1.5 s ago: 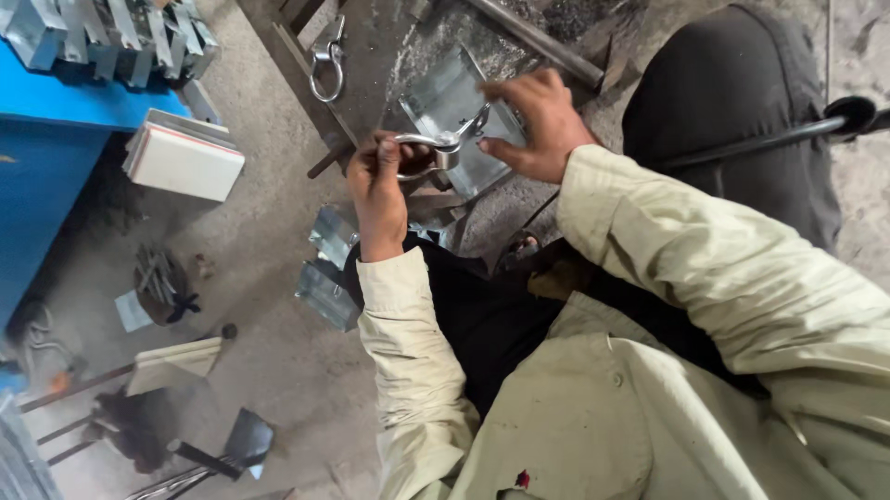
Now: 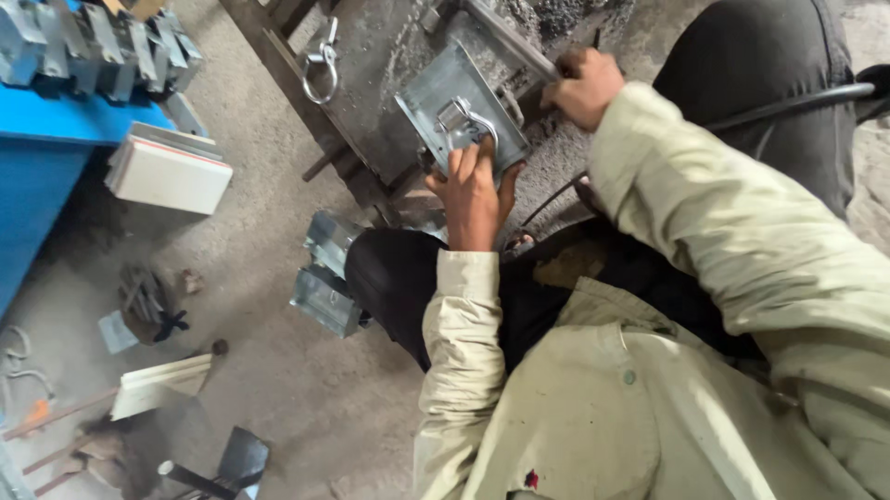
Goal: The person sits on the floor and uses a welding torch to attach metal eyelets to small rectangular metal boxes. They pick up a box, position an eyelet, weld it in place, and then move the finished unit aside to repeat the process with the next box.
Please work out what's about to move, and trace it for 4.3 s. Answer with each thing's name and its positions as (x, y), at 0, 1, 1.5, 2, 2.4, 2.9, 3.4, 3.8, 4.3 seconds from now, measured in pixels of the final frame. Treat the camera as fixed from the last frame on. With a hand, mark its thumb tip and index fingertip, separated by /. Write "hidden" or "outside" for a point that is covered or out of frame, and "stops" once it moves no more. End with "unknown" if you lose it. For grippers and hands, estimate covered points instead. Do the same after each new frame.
galvanized rectangular metal box: (459, 118) (460, 151) (460, 133) (454, 146) (456, 137) (397, 89) (396, 75) (398, 72) (395, 88)
steel ring eyelet with flat tab: (464, 124) (480, 139) (475, 136) (478, 145) (475, 146) (438, 100) (437, 84) (440, 83) (436, 98)
ball-peen hammer with metal handle: (501, 37) (471, 176) (435, 102) (449, 136) (510, 54) (515, 59) (446, 44) (437, 59) (455, 63)
left hand: (519, 162)/(487, 138) (527, 181)/(503, 153) (526, 181)/(504, 153) (527, 183)/(506, 159) (522, 177)/(499, 156) (355, 36)/(363, 69) (356, 28)/(379, 79) (357, 33)/(385, 84) (356, 37)/(378, 83)
right hand: (547, 98)/(550, 88) (496, 189)/(502, 171) (485, 139)/(469, 80) (494, 159)/(458, 109) (527, 94)/(520, 25) (533, 96)/(525, 30) (485, 103)/(468, 33) (479, 116)/(453, 51) (482, 93)/(466, 38)

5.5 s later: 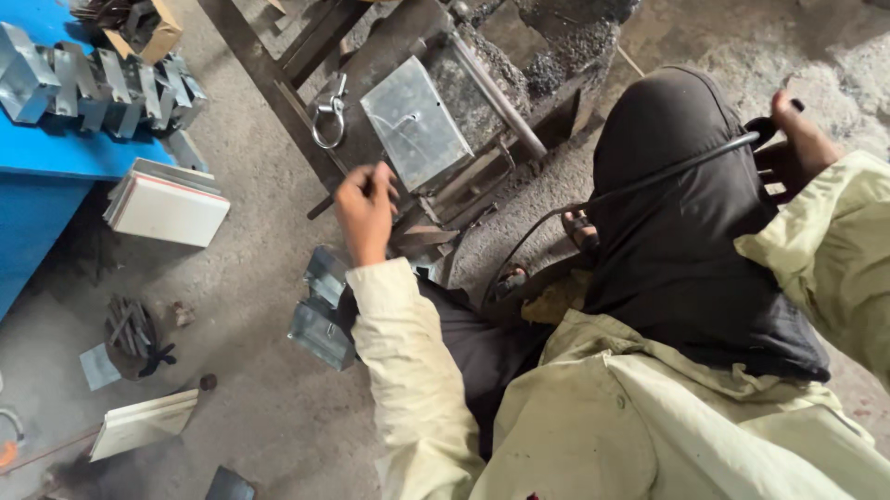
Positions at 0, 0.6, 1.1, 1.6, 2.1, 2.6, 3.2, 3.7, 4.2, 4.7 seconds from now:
black welding electrode holder with cable: (768, 128) (831, 65) (666, 66) (644, 77) (639, 78) (636, 83) (655, 96) (601, 157) (589, 162) (587, 165)
left hand: (386, 168)/(392, 180) (384, 116)/(383, 111) (386, 117)/(384, 112) (397, 122)/(396, 113) (393, 120)/(391, 114) stops
right hand: (717, 121)/(735, 137) (776, 61)/(796, 47) (629, 99)/(696, 19) (619, 117)/(682, 27) (615, 115)/(677, 24) (613, 115)/(670, 29) (613, 118)/(668, 47) (572, 206)/(614, 123) (562, 211)/(605, 136) (561, 211)/(605, 136)

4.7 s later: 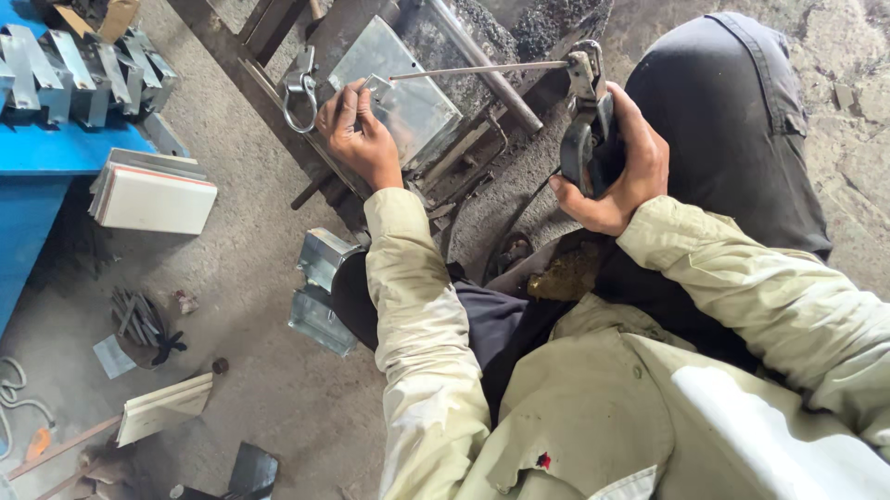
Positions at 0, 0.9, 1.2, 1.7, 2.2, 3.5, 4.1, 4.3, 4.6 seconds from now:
galvanized rectangular metal box: (395, 89) (395, 89) (395, 89) (395, 89) (395, 89) (396, 102) (439, 174) (444, 162) (412, 132)
steel ring eyelet with flat tab: (380, 82) hidden hidden hidden (381, 83) (388, 103) (436, 161) (446, 153) (427, 154)
black welding electrode holder with cable: (588, 125) (586, 124) (580, 125) (585, 119) (789, 42) (888, 99) stops
left hand: (364, 89)/(362, 82) (365, 94)/(371, 78) (367, 96)/(366, 83) (359, 94)/(362, 82) (362, 87)/(358, 78) (457, 142)/(371, 169) (406, 254)/(479, 186) (422, 251)/(472, 165) (402, 226)/(467, 155)
right hand: (562, 180)/(608, 88) (560, 180)/(598, 86) (555, 182)/(596, 89) (557, 177)/(606, 75) (761, 68)/(803, 35) (591, 187)/(583, 171) (452, 138)/(461, 26) (456, 133)/(416, 45) (610, 161)/(627, 109)

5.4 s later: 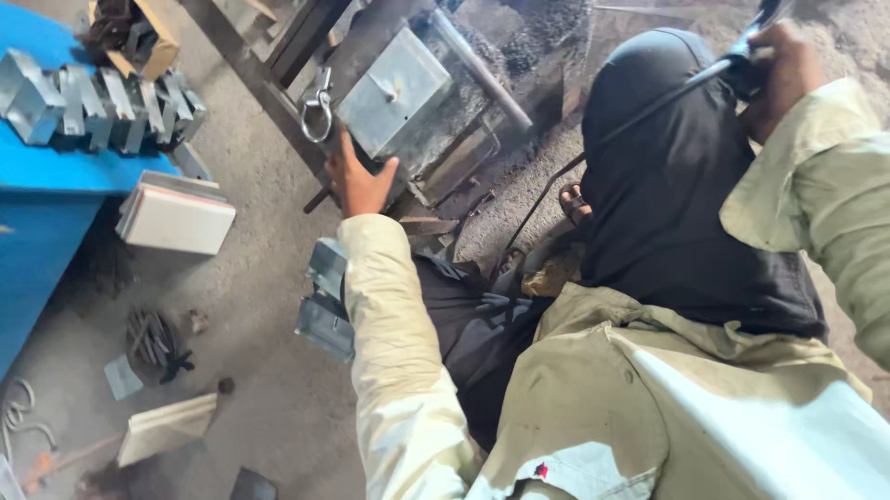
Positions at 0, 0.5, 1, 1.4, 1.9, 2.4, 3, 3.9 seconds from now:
black welding electrode holder with cable: (754, 53) (601, 49) (544, 74) (539, 85) (545, 82) (539, 75) (550, 70) (393, 183)
left hand: (395, 161)/(340, 118) (380, 198)/(350, 188) (337, 217)/(329, 199) (337, 220)/(331, 202) (335, 221)/(332, 199) (339, 219)/(336, 198) (341, 217)/(336, 197) (326, 232)/(326, 207)
right hand: (774, 34)/(752, 55) (598, 98)/(662, 3) (540, 137)/(582, 41) (533, 134)/(574, 47) (543, 127)/(575, 47) (541, 120)/(563, 44) (558, 104)/(571, 35) (461, 210)/(441, 142)

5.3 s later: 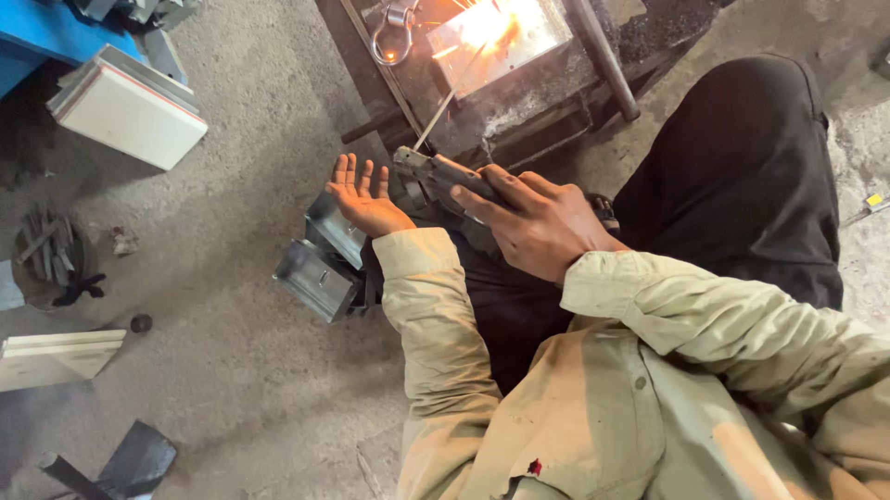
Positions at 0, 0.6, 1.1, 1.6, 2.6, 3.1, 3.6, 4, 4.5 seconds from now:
galvanized rectangular metal box: (498, 35) (498, 35) (498, 35) (498, 35) (498, 35) (543, 55) outside (874, 240) outside
steel ring eyelet with flat tab: (475, 44) (475, 44) (475, 44) (475, 44) (475, 44) (504, 49) hidden hidden hidden
black welding electrode holder with cable: (456, 181) (446, 190) (454, 195) (451, 191) (840, 120) (775, 179) stops
left hand: (325, 190)/(342, 158) (324, 191)/(342, 157) (322, 195)/(339, 161) (318, 198)/(333, 162) (458, 142)/(405, 70) (502, 122)/(438, 80) (829, 141)/(795, 97) (796, 152)/(785, 93) (513, 149)/(510, 125)
right hand: (495, 218)/(459, 191) (490, 227)/(454, 195) (498, 232)/(455, 202) (493, 232)/(444, 201) outside/(846, 99) outside (787, 155)/(799, 128) outside (883, 256)/(888, 255)

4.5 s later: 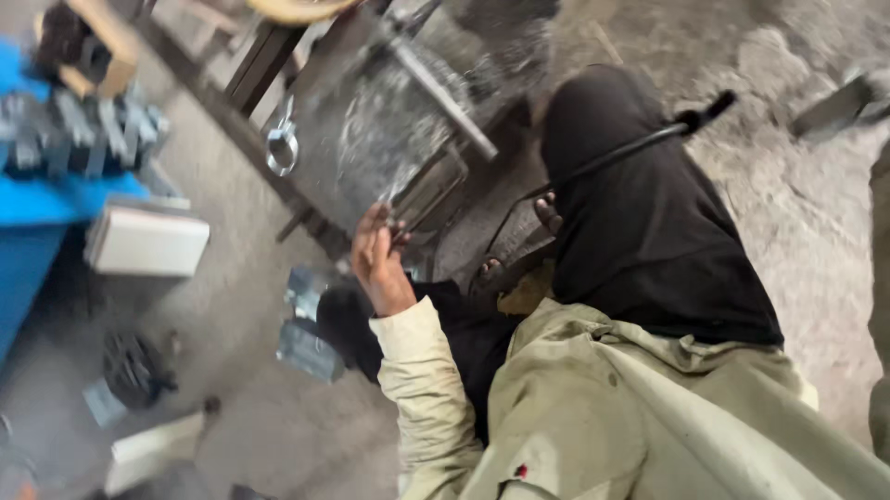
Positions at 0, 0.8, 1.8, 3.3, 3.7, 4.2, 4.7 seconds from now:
galvanized rectangular metal box: (309, 349) (284, 382) (220, 313) (369, 174) stops
steel ring eyelet with flat tab: hidden hidden hidden hidden (309, 24) (275, 174) (324, 221)
left hand: (383, 237)/(377, 215) (334, 362)/(324, 358) (212, 389)/(191, 378) (338, 25)/outside (318, 30)/(300, 35) (234, 170)/(242, 173) (289, 215)/(297, 219)
right hand: (842, 170)/(848, 166) (456, 338)/(438, 327) (457, 312)/(452, 303) (434, 317)/(430, 307) (432, 325)/(429, 314) (440, 356)/(435, 344) (360, 183)/(364, 183)

